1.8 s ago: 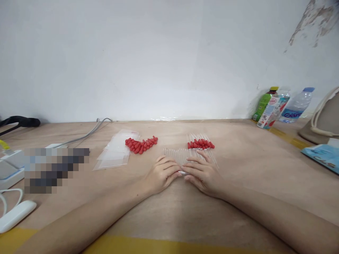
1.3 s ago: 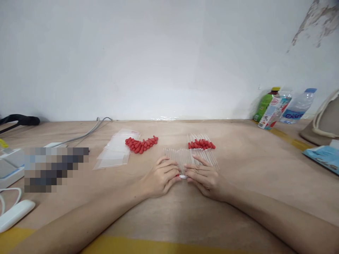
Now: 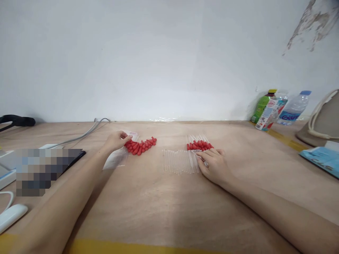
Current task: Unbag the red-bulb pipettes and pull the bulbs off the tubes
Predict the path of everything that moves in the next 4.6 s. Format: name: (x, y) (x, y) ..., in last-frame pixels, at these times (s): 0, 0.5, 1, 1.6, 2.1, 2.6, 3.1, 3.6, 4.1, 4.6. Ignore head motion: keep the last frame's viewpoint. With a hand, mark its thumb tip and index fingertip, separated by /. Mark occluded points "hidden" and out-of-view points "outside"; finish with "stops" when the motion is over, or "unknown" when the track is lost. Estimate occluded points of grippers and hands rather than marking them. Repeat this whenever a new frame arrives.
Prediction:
red rubber pipette bulb: hidden hidden (190, 146) (175, 142) (170, 168) (174, 172) (175, 175) (174, 177) (149, 148) (125, 133)
clear glass pipette tube: hidden hidden hidden (182, 132) (185, 169) (184, 172) (184, 176) (184, 178) (196, 160) (191, 163)
left hand: (132, 136)/(127, 138) (176, 144)/(173, 144) (194, 148)/(185, 148) (175, 146)/(173, 146) (167, 171)/(168, 169) (176, 176)/(179, 172) (177, 178)/(180, 177) (175, 180)/(178, 180) (148, 151)/(152, 147) (133, 133)/(128, 131)
right hand: (200, 156)/(196, 156) (188, 167)/(191, 158) (197, 162)/(197, 162) (198, 162)/(195, 154) (190, 172)/(185, 161) (187, 175)/(182, 171) (187, 179)/(180, 176) (191, 181)/(182, 176) (196, 159)/(192, 155) (187, 166)/(187, 162)

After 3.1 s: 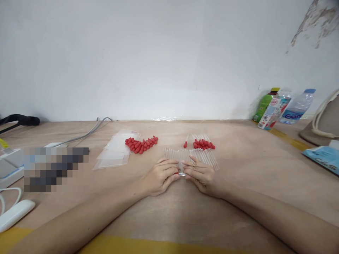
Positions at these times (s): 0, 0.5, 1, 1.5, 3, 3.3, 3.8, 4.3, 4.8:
red rubber pipette bulb: (176, 174) (175, 175) (151, 147) (127, 132) hidden hidden hidden hidden hidden
clear glass pipette tube: (185, 174) (185, 176) (197, 159) (192, 161) hidden hidden hidden hidden hidden
red rubber pipette bulb: (185, 145) (185, 145) (185, 145) (185, 145) (186, 142) (177, 143) (175, 165) (177, 170) (178, 174)
clear glass pipette tube: (188, 137) (188, 137) (188, 137) (188, 137) (190, 137) (187, 135) (188, 166) (185, 170) (186, 175)
left hand: (178, 176)/(181, 176) (176, 178)/(179, 178) (150, 150)/(154, 145) (135, 132)/(130, 130) (186, 142)/(181, 147) (176, 146)/(172, 146) (173, 167)/(171, 164) (180, 172)/(181, 170) (178, 176)/(180, 177)
right hand: (188, 178)/(181, 174) (192, 179)/(184, 174) (197, 157)/(193, 154) (188, 164)/(189, 161) (192, 173)/(194, 151) (192, 169)/(197, 148) (189, 167)/(189, 165) (186, 173)/(183, 169) (189, 177)/(183, 176)

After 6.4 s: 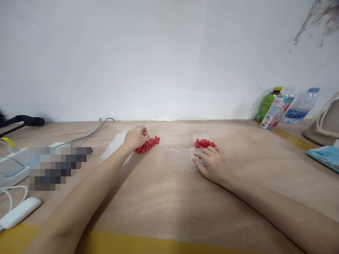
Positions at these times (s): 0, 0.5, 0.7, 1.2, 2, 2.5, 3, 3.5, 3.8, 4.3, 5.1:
red rubber pipette bulb: hidden hidden hidden hidden (197, 145) (174, 148) (178, 164) (180, 168) (182, 168) (178, 173) (132, 128)
clear glass pipette tube: hidden hidden hidden hidden hidden (180, 137) (191, 166) (188, 170) (188, 171) (187, 176) (196, 154)
left hand: (149, 136)/(146, 133) (160, 133)/(158, 135) (183, 140)/(180, 140) (201, 139)/(195, 143) (200, 139)/(194, 144) (173, 151)/(171, 153) (176, 168)/(175, 165) (182, 173)/(184, 168) (183, 173)/(186, 170) (180, 176)/(183, 175) (140, 130)/(137, 127)
right hand: (196, 158)/(195, 157) (191, 164)/(195, 158) (197, 161)/(199, 157) (203, 158)/(204, 159) (204, 157)/(204, 158) (202, 158)/(200, 149) (193, 167)/(189, 164) (188, 173)/(182, 167) (190, 174)/(183, 172) (192, 178)/(184, 174) (197, 152)/(193, 152)

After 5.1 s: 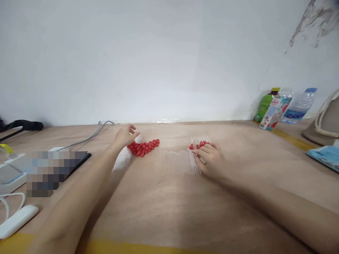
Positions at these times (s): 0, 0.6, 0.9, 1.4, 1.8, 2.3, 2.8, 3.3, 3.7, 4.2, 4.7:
red rubber pipette bulb: (131, 131) (134, 136) (137, 135) (142, 134) stops
red rubber pipette bulb: (198, 147) (198, 147) (198, 147) (198, 147) (184, 145) (174, 167) (177, 171) (179, 173) (177, 175) (143, 139) (135, 142)
clear glass pipette tube: hidden hidden hidden hidden (192, 136) (187, 167) (188, 172) (187, 174) (186, 175) (199, 158) (192, 157)
left hand: (139, 133)/(136, 130) (144, 134)/(140, 137) (167, 142)/(164, 144) (196, 146)/(188, 148) (183, 147)/(180, 148) (171, 168)/(169, 166) (181, 172)/(183, 169) (180, 175)/(183, 174) (179, 177)/(182, 175) (143, 142)/(146, 139) (140, 141)/(139, 142)
right hand: (197, 154)/(193, 154) (188, 160)/(190, 159) (184, 167)/(189, 160) (198, 165)/(199, 166) (202, 161)/(200, 155) (191, 169)/(187, 164) (188, 174)/(183, 165) (189, 176)/(182, 173) (192, 178)/(183, 173) (201, 161)/(194, 154) (191, 156)/(189, 158)

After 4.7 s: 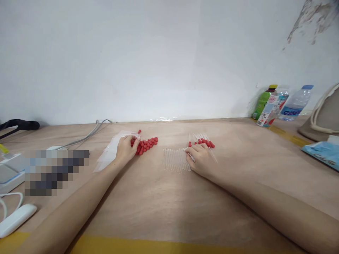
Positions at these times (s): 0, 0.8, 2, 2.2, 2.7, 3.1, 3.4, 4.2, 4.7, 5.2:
red rubber pipette bulb: (190, 144) (190, 144) (169, 164) (169, 166) (176, 168) (176, 168) (174, 170) (132, 132) hidden hidden
clear glass pipette tube: (190, 137) (190, 137) (182, 166) (182, 167) (183, 168) (183, 169) (182, 170) (185, 156) (181, 160) hidden
left hand: (138, 139)/(137, 141) (190, 144)/(184, 145) (168, 167)/(169, 164) (173, 170)/(174, 161) (178, 170)/(180, 166) (177, 170)/(180, 167) (175, 172)/(177, 171) (141, 132)/(138, 128) (155, 140)/(150, 140) (158, 159)/(157, 158)
right hand: (189, 153)/(186, 156) (196, 169)/(198, 165) (187, 168)/(183, 161) (187, 168)/(183, 165) (183, 170)/(178, 165) (185, 171)/(179, 169) (188, 173)/(180, 169) (186, 154)/(183, 156) (175, 167)/(180, 163) (202, 138)/(201, 140)

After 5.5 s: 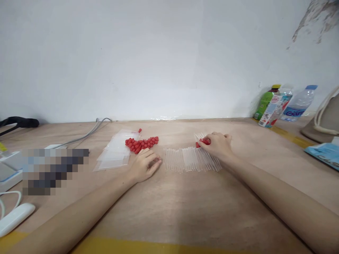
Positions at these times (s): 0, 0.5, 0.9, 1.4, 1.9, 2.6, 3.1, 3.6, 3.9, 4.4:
red rubber pipette bulb: (205, 141) (196, 136) (185, 159) (185, 166) (186, 169) (191, 169) (197, 155) (207, 150) (224, 141) (221, 150)
clear glass pipette tube: (198, 137) (186, 132) (173, 159) (176, 165) (176, 168) (175, 166) (160, 150) (162, 158) hidden hidden
left hand: (161, 161)/(160, 161) (161, 161)/(163, 157) (171, 161)/(174, 155) (176, 166)/(175, 164) (175, 170)/(171, 172) (168, 166)/(167, 169) (156, 154)/(161, 150) (168, 163)/(167, 158) stops
right hand: (200, 141)/(204, 144) (200, 138)/(198, 138) (191, 160)/(188, 157) (184, 167)/(181, 164) (186, 171)/(184, 169) (195, 168)/(190, 167) (201, 160)/(194, 151) (206, 151)/(205, 150) (224, 143)/(227, 141) (223, 144)/(222, 148)

